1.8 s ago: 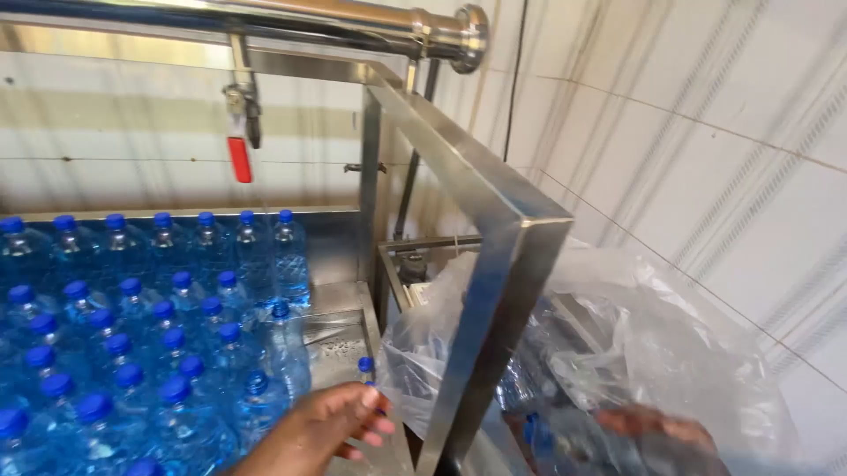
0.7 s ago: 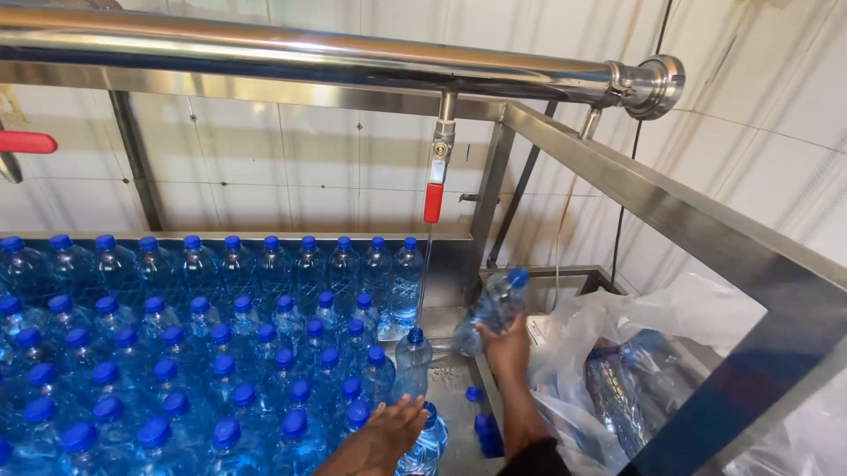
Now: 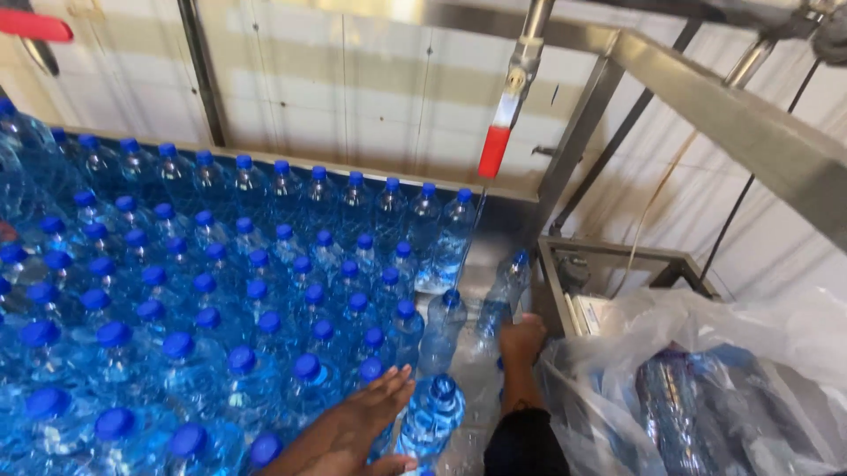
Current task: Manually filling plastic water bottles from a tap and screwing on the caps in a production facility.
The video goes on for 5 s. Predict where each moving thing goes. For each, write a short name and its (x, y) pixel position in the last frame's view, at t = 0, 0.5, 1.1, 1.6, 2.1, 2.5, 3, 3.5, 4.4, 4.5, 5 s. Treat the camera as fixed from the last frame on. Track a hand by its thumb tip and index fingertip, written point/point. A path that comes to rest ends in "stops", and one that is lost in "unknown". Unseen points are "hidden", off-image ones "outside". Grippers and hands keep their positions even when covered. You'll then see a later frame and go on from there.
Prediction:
clear blue plastic bottle: (431, 416) (431, 416) (415, 443) (431, 442) (391, 329) (339, 342) (321, 339) (513, 355) (443, 270) (437, 274) (428, 289)
blue screw cap: hidden outside (422, 412) (442, 431) (541, 381) (467, 378) (466, 358) (464, 288) (462, 230) (451, 238) (439, 259)
left hand: (406, 461)/(415, 385) outside/(397, 402) outside/(375, 402) (350, 433)/(355, 365) (311, 290)/(304, 249) (246, 283)/(273, 283) (247, 290)/(255, 281) (387, 401)/(427, 401) (402, 447)/(403, 376) stops
right hand: (504, 324)/(520, 319) outside/(433, 470) (440, 396)/(436, 377) (446, 385)/(451, 387) (589, 268)/(532, 274) (506, 318)/(501, 294) (511, 293)/(491, 324) (655, 283)/(642, 285) (453, 237)/(464, 234) (443, 248)/(449, 243) (433, 272)/(431, 255)

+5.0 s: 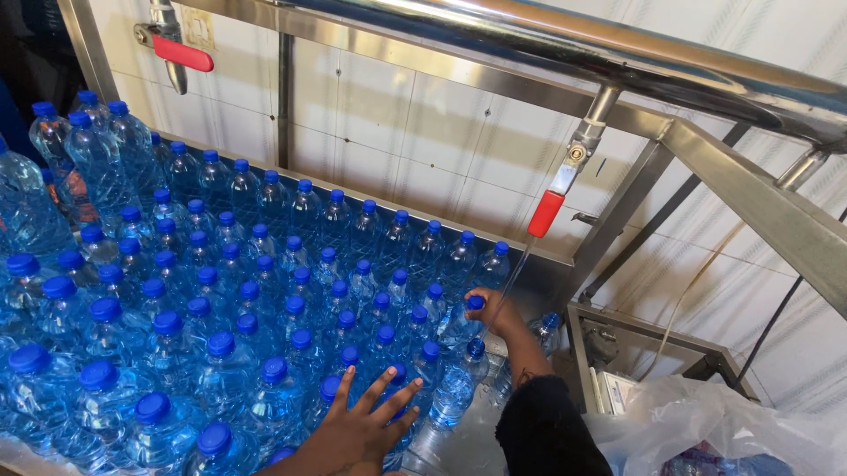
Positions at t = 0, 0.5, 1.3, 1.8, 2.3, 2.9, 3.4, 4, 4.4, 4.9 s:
clear blue plastic bottle: (540, 338) (540, 338) (540, 338) (540, 338) (540, 338) (530, 362) (522, 358) (528, 353) (525, 356) (526, 363)
left hand: outside/(419, 414) outside/(417, 416) outside/(418, 422) outside/(426, 418) (446, 438)/(431, 327) (440, 422)/(415, 316) (444, 358)/(442, 328) (477, 382)/(467, 330) (470, 375)/(468, 339) (475, 363)/(476, 349)
right hand: (464, 315)/(464, 297) (523, 370)/(533, 365) (502, 409)/(498, 405) (488, 399)/(495, 389) (548, 338)/(566, 327) (495, 388)/(506, 365) (543, 361)/(550, 361) (511, 351)/(548, 350) (505, 355)/(541, 355) (505, 362)/(540, 364)

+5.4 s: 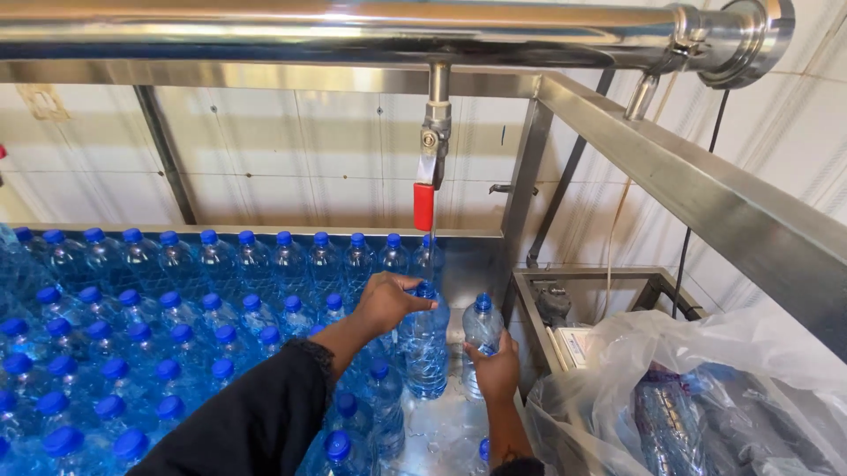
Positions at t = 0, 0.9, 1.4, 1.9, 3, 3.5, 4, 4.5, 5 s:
clear blue plastic bottle: (425, 344) (348, 279) (345, 302) (384, 372) outside outside (512, 447) (407, 380) (363, 405)
clear blue plastic bottle: (480, 344) (425, 395) (423, 403) (416, 421) stops
blue screw cap: hidden hidden hidden (493, 369) hidden hidden (755, 343) (607, 338) (531, 336)
left hand: (437, 305)/(420, 284) (345, 207)/(312, 202) (344, 225)/(308, 214) (397, 291)/(381, 267) outside outside (267, 345)/(358, 337) (320, 379)/(308, 323) (272, 367)/(308, 371)
right hand: (463, 342)/(502, 326) (414, 400)/(434, 363) (414, 403)/(436, 365) (489, 375)/(484, 360) outside outside/(453, 458) (684, 297)/(639, 261) (580, 299)/(551, 298) (526, 299)/(531, 284)

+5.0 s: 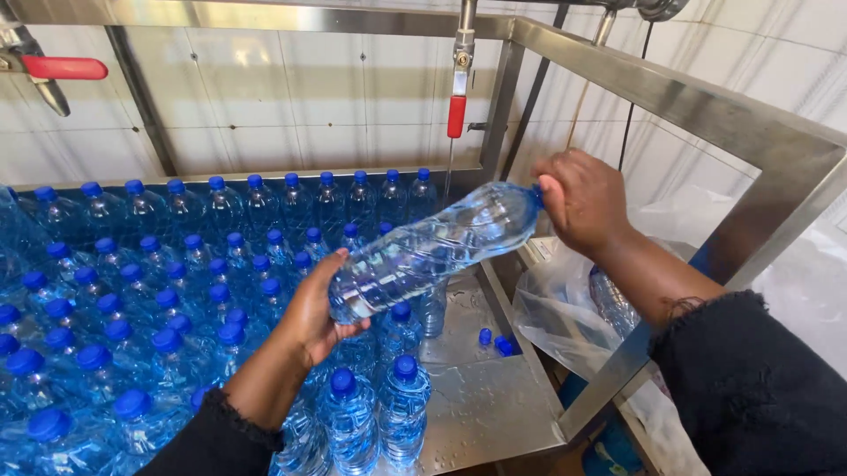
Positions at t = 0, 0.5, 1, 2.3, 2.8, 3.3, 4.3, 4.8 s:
clear blue plastic bottle: (434, 251) (418, 251) (441, 314) (423, 316) stops
blue screw cap: (539, 196) (533, 213) hidden (426, 286) stops
blue screw cap: hidden hidden hidden hidden hidden (461, 347) (703, 385) hidden
left hand: (342, 252)/(358, 263) (324, 231)/(342, 247) (388, 352)/(398, 369) (421, 348)/(410, 289) (411, 360)/(402, 298) (431, 377)/(426, 322) unknown
right hand: (534, 171)/(531, 168) (546, 197)/(540, 214) (517, 235)/(524, 273) (441, 276)/(445, 282) (476, 341)/(474, 341) (464, 345)/(453, 340) (678, 381)/(669, 388) (612, 338)/(617, 341)

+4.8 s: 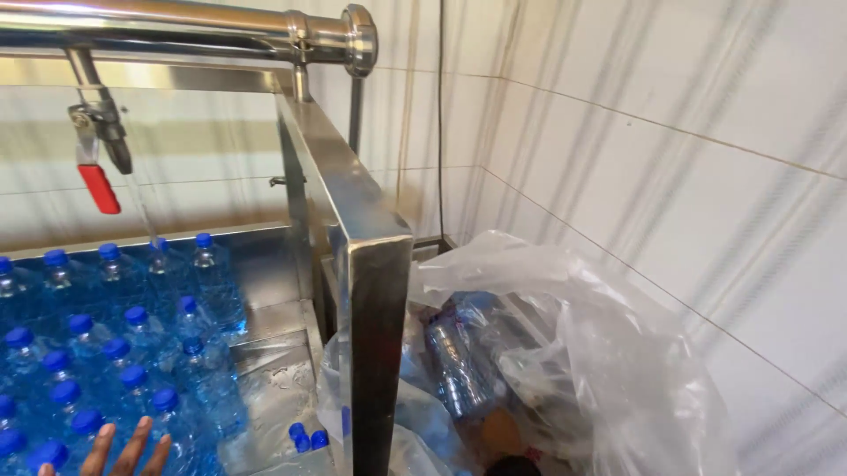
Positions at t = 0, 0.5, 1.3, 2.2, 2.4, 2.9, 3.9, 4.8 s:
clear blue plastic bottle: (212, 386) (212, 386) (212, 386) (199, 379) (205, 391) (207, 387) (159, 297) (136, 269)
clear blue plastic bottle: hidden hidden outside (270, 373) (269, 383) (263, 396) (234, 371) (213, 357)
blue screw cap: hidden hidden outside hidden hidden hidden (238, 370) (224, 354)

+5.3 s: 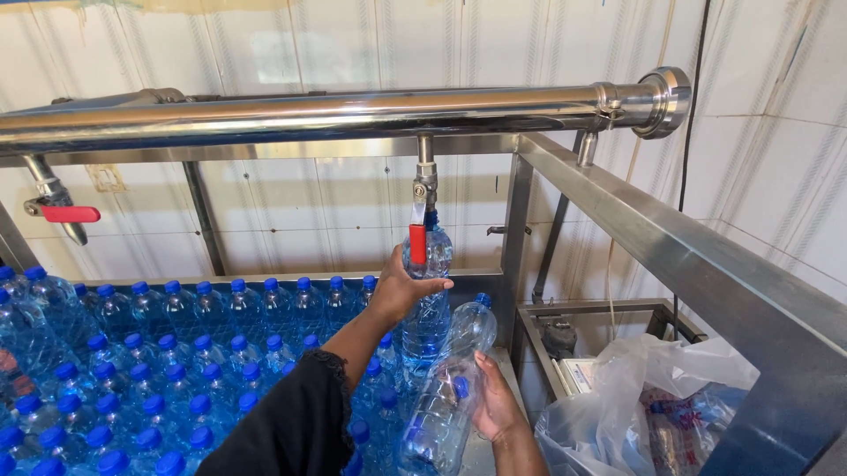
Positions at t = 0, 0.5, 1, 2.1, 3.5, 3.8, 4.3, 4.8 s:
clear blue plastic bottle: (426, 294) (429, 290) (382, 304) (335, 314) (297, 337) (272, 332) (268, 346) (262, 384)
clear blue plastic bottle: (447, 390) (466, 380) (496, 366) (437, 414) (389, 430) stops
blue screw cap: (461, 386) (475, 386) hidden hidden hidden (350, 246) (368, 293) (382, 328)
left hand: (451, 281)/(403, 240) (454, 271)/(412, 241) (414, 292)/(373, 256) (363, 298)/(316, 266) (320, 365)/(292, 295) (157, 323)/(235, 338) (168, 352)/(186, 348) (171, 375)/(196, 371)
right hand: (478, 350)/(456, 352) (490, 341)/(471, 344) (479, 367)/(501, 358) (431, 439)/(443, 411) (285, 290)/(295, 275) (334, 239)/(337, 222) (369, 302)/(369, 280) (376, 332)/(381, 339)

